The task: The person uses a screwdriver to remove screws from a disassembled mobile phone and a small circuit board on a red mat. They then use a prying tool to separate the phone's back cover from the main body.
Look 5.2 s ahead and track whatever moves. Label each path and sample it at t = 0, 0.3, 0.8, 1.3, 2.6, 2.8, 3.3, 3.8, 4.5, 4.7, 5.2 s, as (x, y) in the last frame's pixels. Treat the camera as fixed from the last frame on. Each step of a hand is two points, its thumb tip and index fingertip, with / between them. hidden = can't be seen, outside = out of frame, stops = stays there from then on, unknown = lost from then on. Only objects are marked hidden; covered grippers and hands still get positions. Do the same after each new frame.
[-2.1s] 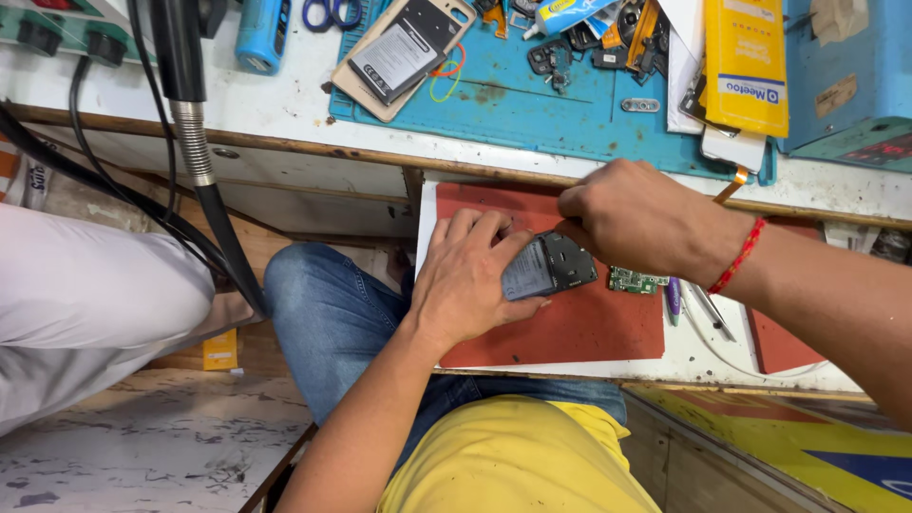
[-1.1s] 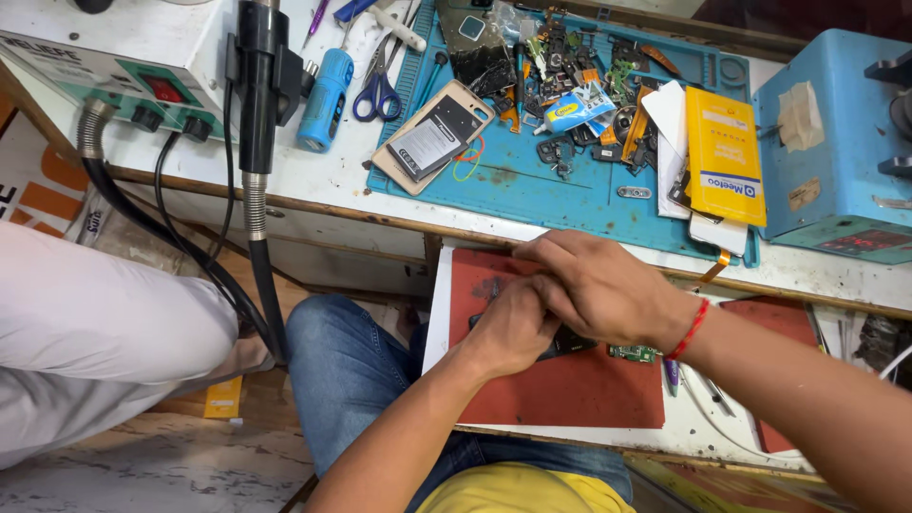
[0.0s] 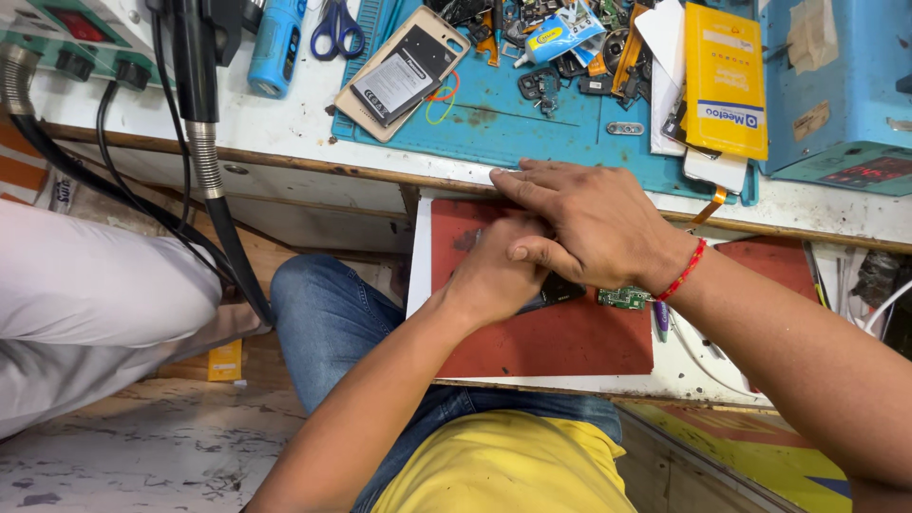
black phone with back cover off: (530, 294) (526, 294) (531, 288) (522, 279) (517, 282) stops
slim green screwdriver: hidden hidden hidden (561, 230) (620, 298) (612, 298) (638, 285) (607, 303) (590, 294) (593, 279) (598, 285)
left hand: (552, 249)/(560, 241) (539, 247)/(544, 238) (555, 251)/(545, 222) (533, 271)/(522, 244) (469, 219)/(465, 215) (486, 235)/(488, 230) (498, 267)/(492, 234) (522, 325)/(497, 257) (101, 298)/(199, 195) outside outside
right hand: (509, 257)/(499, 169) (499, 270)/(489, 170) (527, 240)/(559, 210) (561, 242)/(562, 230) (619, 301)/(624, 292) (613, 302)/(619, 292) (636, 289)/(640, 281) (594, 310)/(601, 302) (576, 299)/(596, 291) (595, 284)/(601, 272) (595, 290)/(607, 277)

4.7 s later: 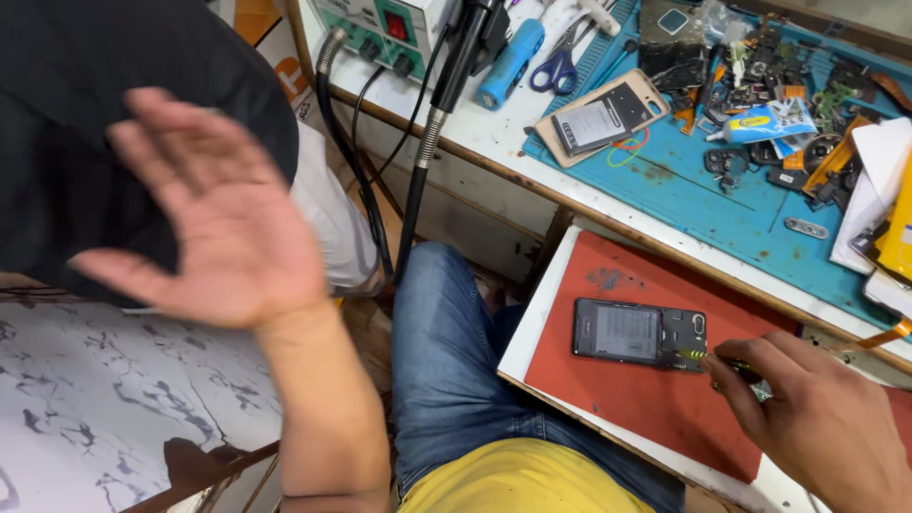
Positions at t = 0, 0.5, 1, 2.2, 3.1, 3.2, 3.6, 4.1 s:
slim green screwdriver: (721, 362) (725, 370) (790, 415) (779, 494) stops
black and yellow screwdriver: hidden (107, 258) hidden (739, 400) (725, 396) (714, 389) (704, 382) (692, 375)
left hand: (66, 259)/(125, 129) (65, 321)/(106, 184) (137, 336)/(181, 304) (626, 373)/(632, 346) (631, 373)/(634, 350) (629, 371)/(633, 340) (629, 374)/(631, 321) (626, 370)/(628, 322)
right hand: (718, 369)/(728, 361) (715, 376)/(733, 369) (784, 419)/(790, 413) (735, 412)/(744, 402) (719, 405)/(735, 408) (710, 405)/(736, 411) (696, 392)/(726, 393) (700, 395)/(732, 401)

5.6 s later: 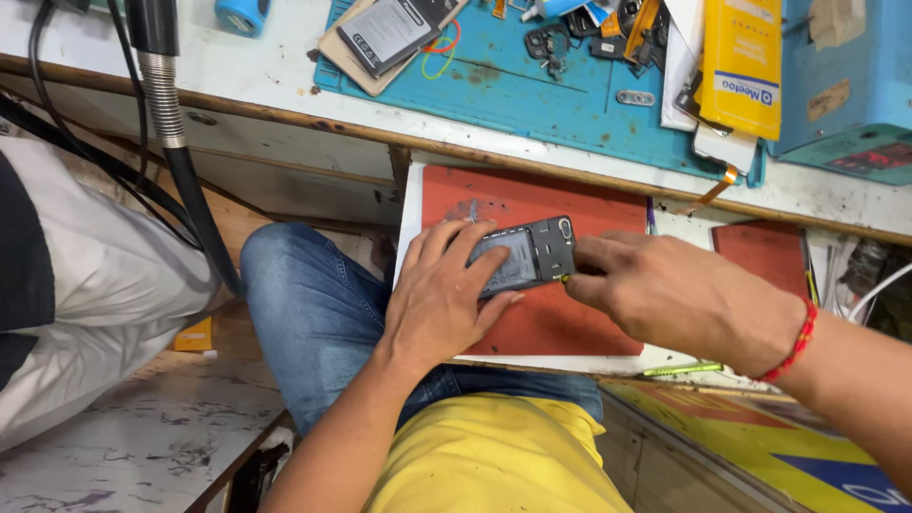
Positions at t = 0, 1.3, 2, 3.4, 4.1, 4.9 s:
black and yellow screwdriver: (573, 278) (569, 279) (570, 282) (583, 271) (608, 271) (678, 292)
left hand: (514, 299)/(501, 251) (512, 299)/(502, 250) (514, 301)/(501, 251) (514, 299)/(504, 249) (531, 289)/(538, 282) (486, 170)/(479, 175)
right hand: (609, 296)/(586, 282) (579, 294)/(589, 273) (587, 299)/(594, 280) (582, 283)/(581, 251) (608, 288)/(610, 260) (695, 289)/(732, 274)

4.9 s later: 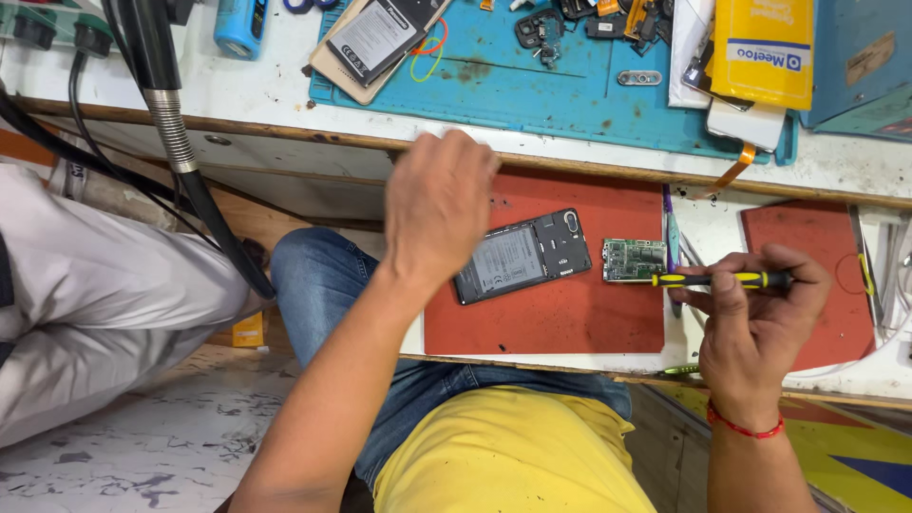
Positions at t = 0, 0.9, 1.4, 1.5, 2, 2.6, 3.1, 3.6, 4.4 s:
black and yellow screwdriver: (705, 281) (668, 273) (646, 284) (649, 266) (656, 267) (637, 260) (655, 265) (663, 257) (670, 284)
left hand: (490, 165)/(483, 170) (544, 298)/(544, 272) (544, 300)/(541, 275) (545, 299)/(542, 273) (543, 293)/(543, 270) (587, 291)/(615, 246) (633, 285)/(639, 256) (630, 276)/(651, 264) (570, 301)/(549, 240)
right hand: (724, 276)/(766, 258) (666, 270)/(735, 276) (627, 284)/(685, 282) (628, 276)/(687, 259) (627, 267)/(695, 250) (612, 290)/(664, 261) (623, 304)/(681, 266) (627, 288)/(696, 249) (668, 295)/(676, 275)

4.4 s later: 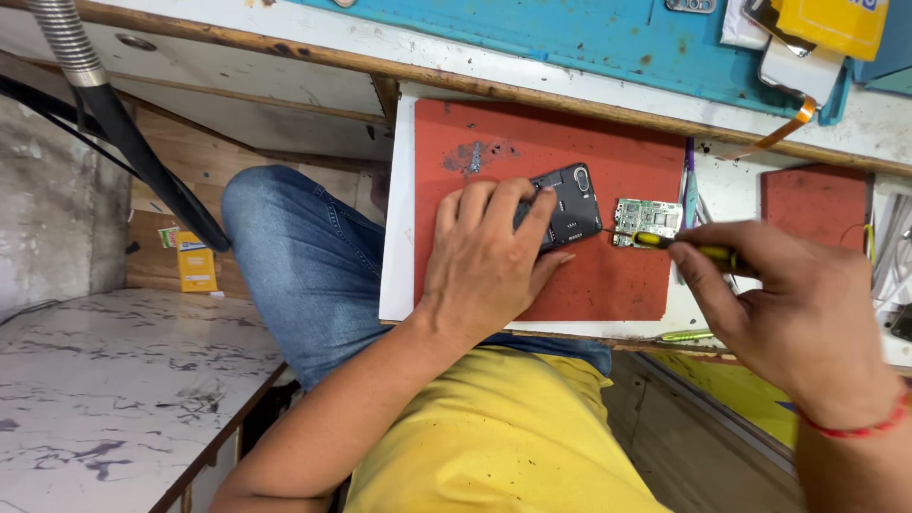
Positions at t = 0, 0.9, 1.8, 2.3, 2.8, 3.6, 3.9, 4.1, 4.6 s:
black phone with back cover off: (533, 217) (537, 214) (539, 213) (538, 214) (535, 201) (505, 199) (525, 203) stops
black and yellow screwdriver: (681, 247) (659, 234) (656, 237) (647, 231) (647, 218) (701, 228) (721, 247) (700, 236) (664, 224)
left hand: (567, 259)/(550, 190) (567, 260)/(548, 191) (566, 259)/(546, 189) (560, 257)/(543, 189) (548, 244)/(538, 177) (570, 236)/(573, 229) (530, 124)/(513, 131) (464, 38)/(475, 17) (451, 36)/(470, 12)
right hand: (677, 259)/(688, 237) (677, 258)/(670, 227) (679, 257)/(658, 232) (669, 261)/(660, 227) (650, 238)/(645, 212) (689, 240)/(714, 217) (710, 256)/(738, 249) (711, 245)/(758, 225) (660, 226)/(714, 192)

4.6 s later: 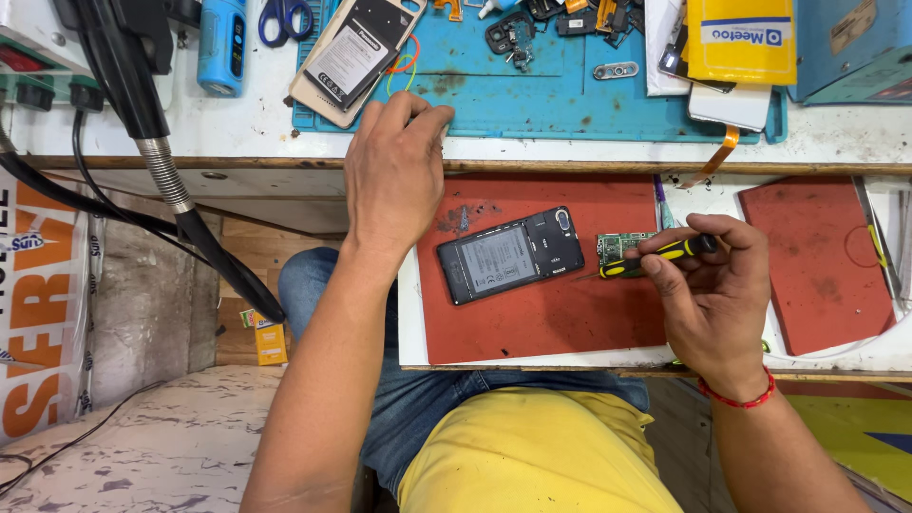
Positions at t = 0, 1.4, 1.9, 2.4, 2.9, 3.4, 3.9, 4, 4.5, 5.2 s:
black phone with back cover off: (510, 255) (510, 255) (519, 254) (523, 255) (525, 255) (527, 255) (525, 254) (526, 253) (526, 251) (530, 258)
black and yellow screwdriver: (656, 256) (644, 223) (632, 230) (637, 226) (595, 225) (610, 213) (603, 218) (601, 219) (594, 224) (683, 245)
left hand: (438, 134)/(449, 114) (478, 214)/(484, 206) (536, 271)/(516, 224) (546, 296)/(515, 230) stops
right hand: (653, 258)/(693, 221) (638, 229)/(703, 220) (619, 238)/(682, 218) (628, 229)/(678, 198) (601, 239)/(598, 219) (611, 243)/(619, 201) (620, 241)/(619, 211) (602, 244)/(614, 206) (619, 239)/(613, 216) (682, 249)/(709, 234)

